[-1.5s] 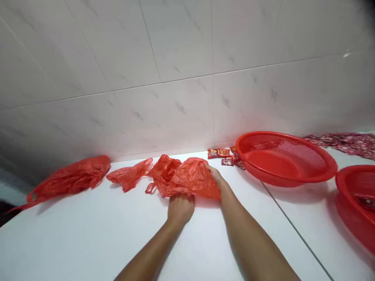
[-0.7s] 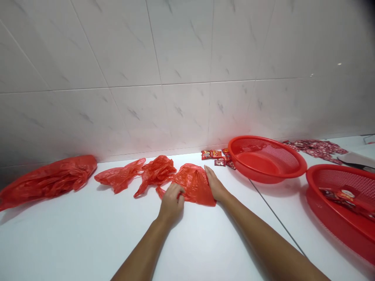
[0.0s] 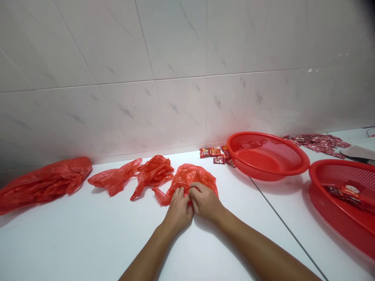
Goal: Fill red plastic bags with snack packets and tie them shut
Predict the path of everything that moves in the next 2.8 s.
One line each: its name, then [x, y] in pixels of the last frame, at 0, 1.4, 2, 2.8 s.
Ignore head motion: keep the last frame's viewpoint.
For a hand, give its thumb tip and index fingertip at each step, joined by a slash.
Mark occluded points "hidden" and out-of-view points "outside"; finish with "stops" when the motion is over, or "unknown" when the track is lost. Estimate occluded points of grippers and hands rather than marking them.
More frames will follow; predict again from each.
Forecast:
red plastic bag: [190, 180] [189, 189] [187, 192] [192, 191]
left hand: [189, 206]/[194, 196] [182, 199]/[181, 201] [186, 207]/[177, 190] [187, 196]/[192, 194]
right hand: [193, 197]/[187, 198] [173, 216]/[171, 196] [197, 186]/[201, 179] [201, 191]/[204, 185]

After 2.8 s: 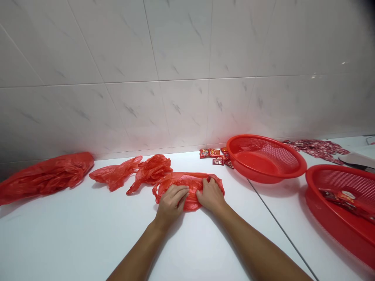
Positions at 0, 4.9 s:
handful of snack packets: [346, 201] [365, 185]
left hand: [185, 194]/[191, 192] [191, 198]/[183, 180]
right hand: [199, 191]/[203, 184] [372, 154]/[366, 164]

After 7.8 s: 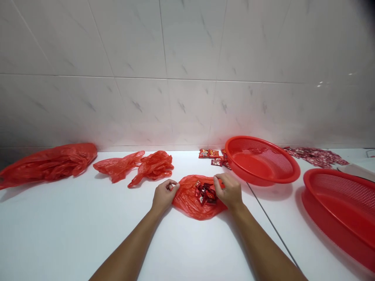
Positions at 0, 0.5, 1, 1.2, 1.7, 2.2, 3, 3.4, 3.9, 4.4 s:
red plastic bag: [198, 198] [203, 198] [203, 191] [204, 188] [195, 177] [214, 182] [205, 195] [206, 193] [207, 193] [213, 189]
handful of snack packets: [206, 194] [203, 196] [198, 194] [197, 190] [201, 186] [208, 179] hidden hidden hidden hidden
left hand: [179, 185]/[177, 187] [176, 184]/[176, 187] [173, 179]/[174, 183] [170, 174]/[171, 178] [174, 139]/[167, 129] [191, 156]/[193, 147] [197, 161]/[203, 159] [199, 162]/[201, 164] [197, 159]/[197, 164] [210, 183]/[208, 156]
right hand: [216, 178]/[213, 180] [237, 188]/[239, 189] [221, 170]/[235, 175] [222, 161]/[232, 167] [236, 142]/[232, 136] [222, 150]/[220, 136] [200, 163]/[201, 176] [202, 159]/[207, 175] [205, 153]/[204, 169] [210, 153]/[207, 167]

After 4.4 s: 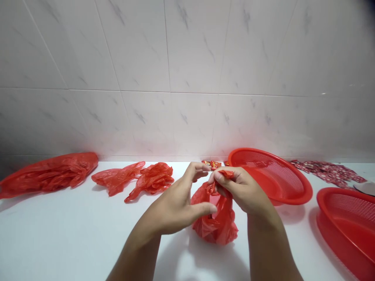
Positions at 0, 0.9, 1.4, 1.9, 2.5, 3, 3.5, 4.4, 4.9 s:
red plastic bag: [217, 216] [205, 214] [200, 187] [192, 223] outside hidden hidden hidden hidden
red plastic bag: [117, 178] [117, 178] [117, 178] [117, 178] [117, 178] [117, 178] [117, 178] [165, 189] [190, 195]
left hand: [214, 208]/[212, 176] [205, 182]/[212, 185] [170, 171]/[171, 177] [206, 178]/[201, 166] outside/[206, 278] unknown
right hand: [214, 174]/[210, 189] [210, 183]/[205, 184] [243, 164]/[245, 175] [205, 176]/[208, 191] [240, 187]/[233, 194] [189, 198]/[192, 202] [191, 195]/[194, 202] unknown

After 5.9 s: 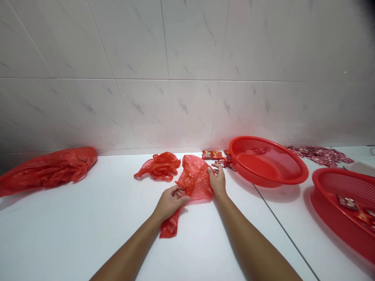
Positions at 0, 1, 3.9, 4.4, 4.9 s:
crumpled red plastic bag: [163, 165] [163, 165] [163, 165] [163, 165] [199, 197]
left hand: [187, 193]/[185, 192] [164, 188]/[163, 194] [212, 229]/[214, 227] [173, 193]/[174, 185] [205, 225]/[206, 234]
right hand: [209, 168]/[211, 165] [212, 175]/[208, 173] unknown

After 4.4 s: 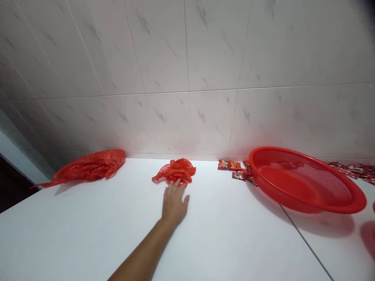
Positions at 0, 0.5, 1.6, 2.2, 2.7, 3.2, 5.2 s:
crumpled red plastic bag: [179, 170] [214, 204] [242, 206] [265, 207] [237, 199] [211, 204] hidden
small twisted red plastic bag: hidden hidden [208, 183] [210, 186] [168, 168] stops
left hand: [188, 198]/[189, 191] [219, 240]/[220, 251] [184, 194]/[179, 185] [195, 202]/[194, 194] [188, 195]/[185, 182] [197, 206]/[198, 206] unknown

